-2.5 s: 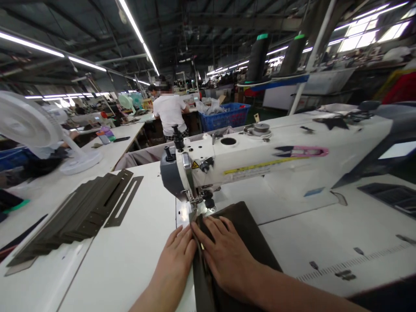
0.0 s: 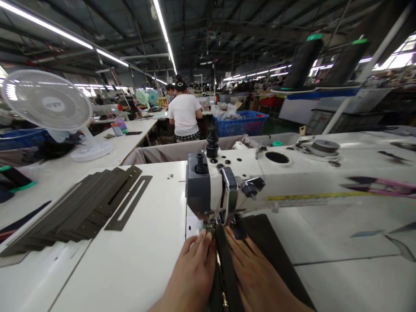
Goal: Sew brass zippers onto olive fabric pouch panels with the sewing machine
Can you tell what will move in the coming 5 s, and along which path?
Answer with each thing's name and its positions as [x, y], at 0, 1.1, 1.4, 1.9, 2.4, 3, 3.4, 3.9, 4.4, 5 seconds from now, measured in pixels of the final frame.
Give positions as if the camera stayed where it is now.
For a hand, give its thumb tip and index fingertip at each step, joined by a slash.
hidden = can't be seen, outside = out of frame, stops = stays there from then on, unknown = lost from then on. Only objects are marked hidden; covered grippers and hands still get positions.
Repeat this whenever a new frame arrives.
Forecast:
olive fabric pouch panel with brass zipper: [250, 264] [252, 277] [255, 278] [250, 256] [242, 238] [244, 238] [241, 240] [239, 234] [241, 233] [244, 237]
left hand: [213, 255]/[216, 243] [206, 284]/[220, 267] [215, 286]/[222, 272] [215, 263]/[219, 253] [207, 242]/[214, 240] [207, 256]/[202, 268] [219, 271]/[223, 272] [215, 268]/[220, 268] [214, 274]/[220, 272] [211, 265]/[218, 257]
right hand: [232, 273]/[212, 242] outside outside [231, 306]/[215, 295] [222, 268]/[213, 267] [220, 233]/[214, 232] [217, 229]/[218, 236] [223, 223]/[224, 228] [228, 221]/[225, 224] [230, 264]/[216, 255]

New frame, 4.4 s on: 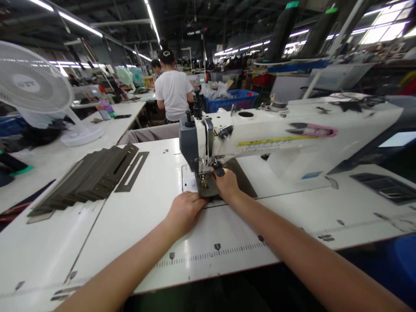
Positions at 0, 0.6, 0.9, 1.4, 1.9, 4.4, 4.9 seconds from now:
olive fabric pouch panel with brass zipper: [224, 182] [225, 182] [224, 178] [222, 175] [222, 174] [232, 201] [231, 200]
left hand: [203, 206]/[208, 206] [201, 201]/[207, 198] [201, 193]/[206, 191] [199, 188]/[203, 187] [198, 187]/[201, 188] [244, 225]/[247, 208] [196, 186]/[201, 185]
right hand: [214, 176]/[212, 180] [214, 198]/[204, 196] [214, 192]/[206, 193] [213, 186]/[203, 184] [212, 186]/[203, 184] unknown

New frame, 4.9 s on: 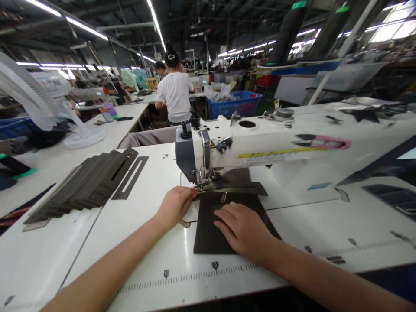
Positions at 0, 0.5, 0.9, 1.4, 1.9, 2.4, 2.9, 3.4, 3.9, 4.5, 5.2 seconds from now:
olive fabric pouch panel with brass zipper: [231, 212] [233, 212] [234, 212] [235, 210] [234, 209] [234, 208] [234, 207] [233, 207] [207, 235] [209, 231] [212, 225]
left hand: [195, 196]/[199, 194] [193, 193]/[197, 192] [197, 201]/[202, 197] [199, 200]/[202, 198] [200, 197]/[201, 198] [198, 195]/[201, 197] [197, 194]/[201, 197] [194, 195]/[199, 197] [201, 214]/[209, 212] [210, 221]/[218, 215] [215, 213]/[219, 208]
right hand: [219, 215]/[216, 211] [206, 206]/[208, 204] [205, 207]/[205, 205] [208, 206]/[204, 192] [208, 202]/[204, 192] [207, 201]/[202, 191] [207, 200]/[202, 191] [229, 193]/[223, 186] [223, 224]/[233, 245] [231, 232]/[232, 241] [232, 232]/[224, 231]

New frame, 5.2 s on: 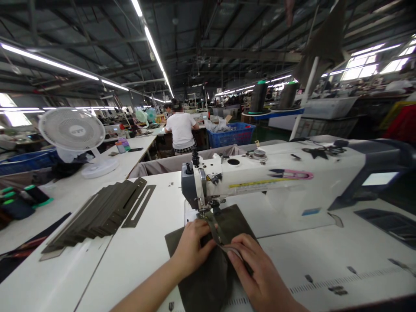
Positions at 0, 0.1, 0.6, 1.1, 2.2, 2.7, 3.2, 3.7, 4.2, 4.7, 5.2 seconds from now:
olive fabric pouch panel with brass zipper: [214, 250] [216, 250] [220, 251] [219, 253] [232, 221] [235, 244] [226, 255] [231, 255] stops
left hand: [218, 238]/[221, 233] [214, 234]/[215, 238] [213, 240]/[222, 230] [211, 235]/[217, 239] [208, 220]/[209, 221] [205, 250]/[210, 254] [203, 242]/[209, 240] [202, 242]/[208, 237] [202, 238]/[206, 237] [203, 238]/[207, 238] [199, 233]/[204, 224]
right hand: [232, 254]/[225, 254] [229, 256]/[223, 252] [236, 240]/[228, 239] [231, 237]/[222, 231] [206, 245]/[208, 244] unknown

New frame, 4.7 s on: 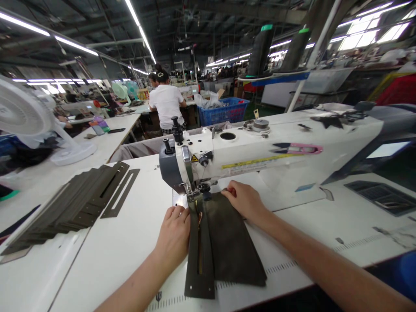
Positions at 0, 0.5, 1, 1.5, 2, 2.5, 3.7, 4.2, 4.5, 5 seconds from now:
olive fabric pouch panel with brass zipper: [221, 238] [220, 238] [220, 236] [224, 229] [219, 229] [220, 228] [218, 218] [216, 208] stops
left hand: [191, 225]/[195, 224] [186, 220]/[192, 210] [192, 222]/[200, 214] [192, 220]/[199, 212] [193, 231]/[200, 223] [189, 229]/[199, 222] [191, 228]/[198, 223] [190, 220]/[198, 213] [188, 222]/[196, 215] [189, 223]/[200, 212]
right hand: [225, 190]/[231, 195] [201, 219]/[197, 206] [201, 220]/[198, 204] [203, 218]/[197, 206] [216, 233]/[208, 230] [204, 258]/[198, 225] [206, 249]/[198, 242] [201, 241]/[196, 230] [200, 208]/[203, 204] [198, 202]/[202, 201]

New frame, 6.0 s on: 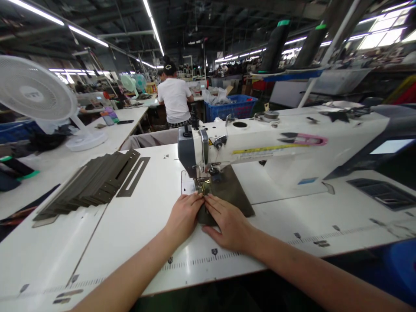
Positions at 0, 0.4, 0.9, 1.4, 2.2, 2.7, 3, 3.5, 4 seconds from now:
olive fabric pouch panel with brass zipper: [223, 193] [223, 189] [221, 186] [221, 189] [219, 182] [216, 181] [217, 181] [215, 180] [222, 181]
left hand: [196, 208]/[206, 201] [195, 204]/[205, 196] [202, 197]/[195, 198] [201, 208]/[206, 207] [196, 193]/[201, 192] [197, 191]/[201, 192] [196, 191]/[200, 193] [196, 189]/[200, 193] [218, 210]/[219, 197]
right hand: [205, 227]/[203, 202] [211, 212]/[202, 196] [207, 189]/[207, 191] [211, 208]/[203, 204] [206, 194]/[201, 189] [208, 189]/[202, 190] [207, 188]/[202, 191] [207, 186]/[202, 191] [230, 197]/[228, 200]

